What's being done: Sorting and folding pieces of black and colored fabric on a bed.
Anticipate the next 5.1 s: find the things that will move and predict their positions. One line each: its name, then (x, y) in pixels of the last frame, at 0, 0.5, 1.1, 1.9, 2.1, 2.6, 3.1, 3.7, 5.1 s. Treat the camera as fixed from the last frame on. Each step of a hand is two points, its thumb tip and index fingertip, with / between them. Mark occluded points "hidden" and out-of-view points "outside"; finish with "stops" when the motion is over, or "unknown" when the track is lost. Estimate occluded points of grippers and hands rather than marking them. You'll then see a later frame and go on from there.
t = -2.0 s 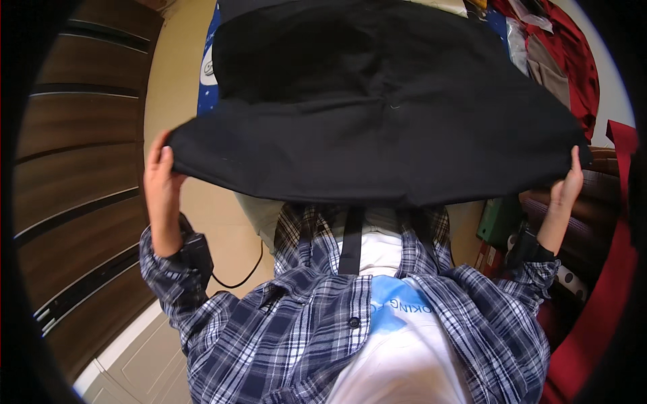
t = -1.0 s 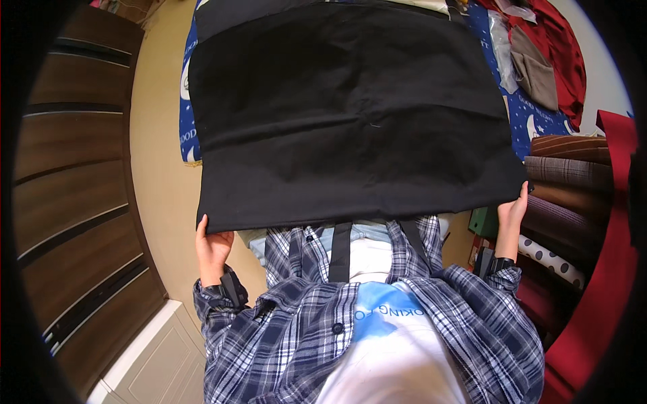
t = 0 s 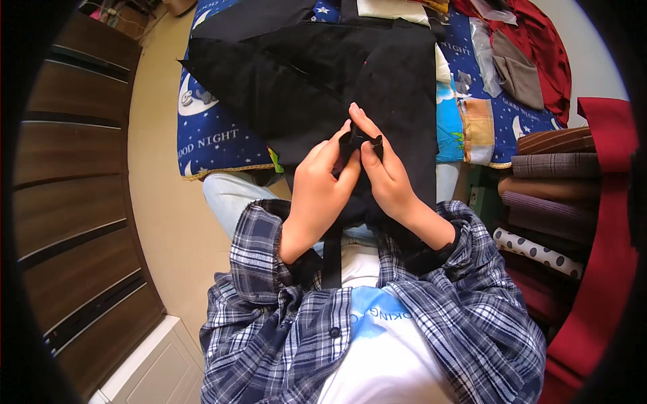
large black fabric sheet: (344, 96) (342, 94) (361, 128) (360, 138) (349, 139) (343, 139) (346, 118) (356, 124) (348, 133)
left hand: (355, 156)/(350, 127) (361, 173)/(354, 133) (271, 216)/(255, 205) (225, 215)/(224, 220) (221, 143)/(214, 141) (228, 132)/(220, 125) (279, 173)/(278, 162) (308, 193)/(305, 156) (230, 115)/(218, 114)
right hand: (363, 146)/(353, 115) (363, 154)/(360, 120) (534, 196)/(526, 192) (523, 184)/(523, 188) (523, 190)/(526, 194) (506, 140)/(509, 134) (282, 126)/(290, 126) (324, 143)/(313, 148) (372, 191)/(369, 199)

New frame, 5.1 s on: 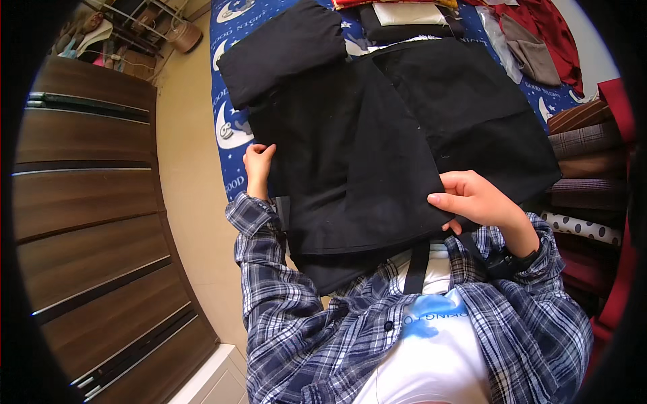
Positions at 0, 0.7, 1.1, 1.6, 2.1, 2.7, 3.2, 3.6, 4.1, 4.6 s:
large black fabric sheet: (394, 146) (426, 136) (445, 148) (441, 146) (438, 131) (440, 137) (441, 140) (442, 141) (406, 161) (397, 170)
left hand: (273, 144)/(261, 145) (328, 192)/(326, 179) (354, 208)/(352, 189) (330, 182)/(337, 190) (277, 159)/(289, 157) (316, 176)/(312, 168) (327, 184)/(327, 172) (343, 184)/(342, 173) (310, 205)/(299, 196) (296, 249)/(293, 250)
right hand: (432, 199)/(428, 207) (387, 176)/(374, 169) (358, 216)/(364, 189) (393, 207)/(406, 198) (380, 195)/(366, 162) (355, 182)/(352, 176) (347, 170)/(353, 161) (346, 168)/(350, 157) (343, 110)/(335, 97) (319, 107)/(313, 94)

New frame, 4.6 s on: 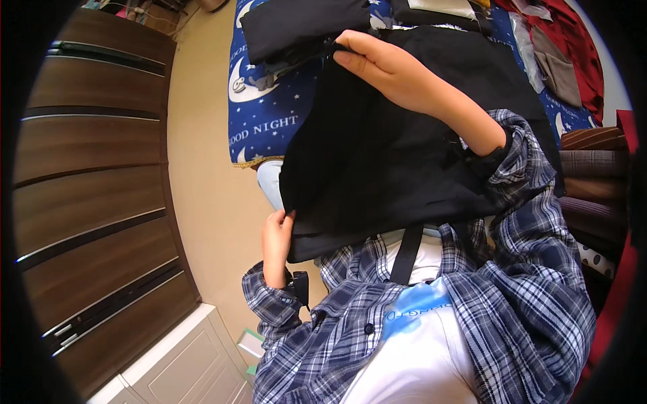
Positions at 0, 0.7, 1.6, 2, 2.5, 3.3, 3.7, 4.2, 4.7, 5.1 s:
large black fabric sheet: (409, 146) (444, 162) (459, 131) (460, 133) (487, 118) (490, 125) (489, 125) (487, 125) (483, 124) (422, 154)
left hand: (292, 213)/(288, 215) (356, 126)/(346, 113) (361, 134)/(354, 132) (361, 135)/(357, 132) (377, 141)/(373, 131) (376, 141)/(373, 133) (375, 139)/(374, 133) (377, 140)/(375, 134) (378, 151)/(374, 139) (309, 206)/(301, 193)
right hand: (338, 63)/(334, 51) (364, 113)/(360, 102) (449, 197)/(439, 172) (451, 185)/(436, 173) (405, 141)/(409, 127) (402, 137)/(398, 122) (401, 137)/(403, 127) (401, 142)/(401, 132) (395, 141)/(395, 132) (413, 111)/(412, 104)

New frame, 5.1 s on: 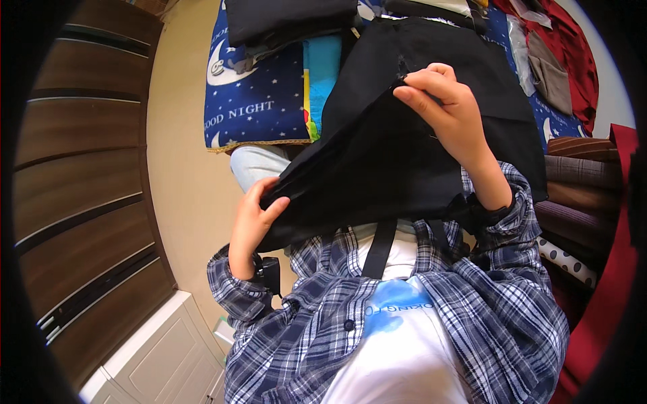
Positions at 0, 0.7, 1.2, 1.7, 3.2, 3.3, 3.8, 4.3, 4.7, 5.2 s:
large black fabric sheet: (404, 146) (397, 148) (394, 141) (406, 138) (431, 161) (431, 160) (441, 149) (440, 153) (441, 155) (416, 150)
left hand: (283, 193)/(276, 180) (274, 196)/(274, 192) (238, 200)/(236, 198) (267, 203)/(245, 185) (274, 262)/(255, 252) (272, 263)/(255, 250) (279, 258)/(304, 252) (279, 251)/(292, 237) (287, 261)/(289, 242) (272, 229)/(259, 219)
right hand: (398, 100)/(399, 93) (444, 49)/(439, 33) unknown

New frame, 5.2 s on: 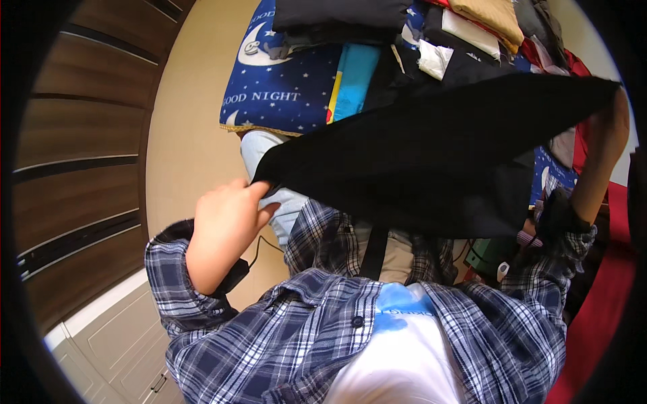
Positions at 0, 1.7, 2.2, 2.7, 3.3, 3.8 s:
large black fabric sheet: (445, 151) outside (450, 94) hidden (417, 82) (413, 89)

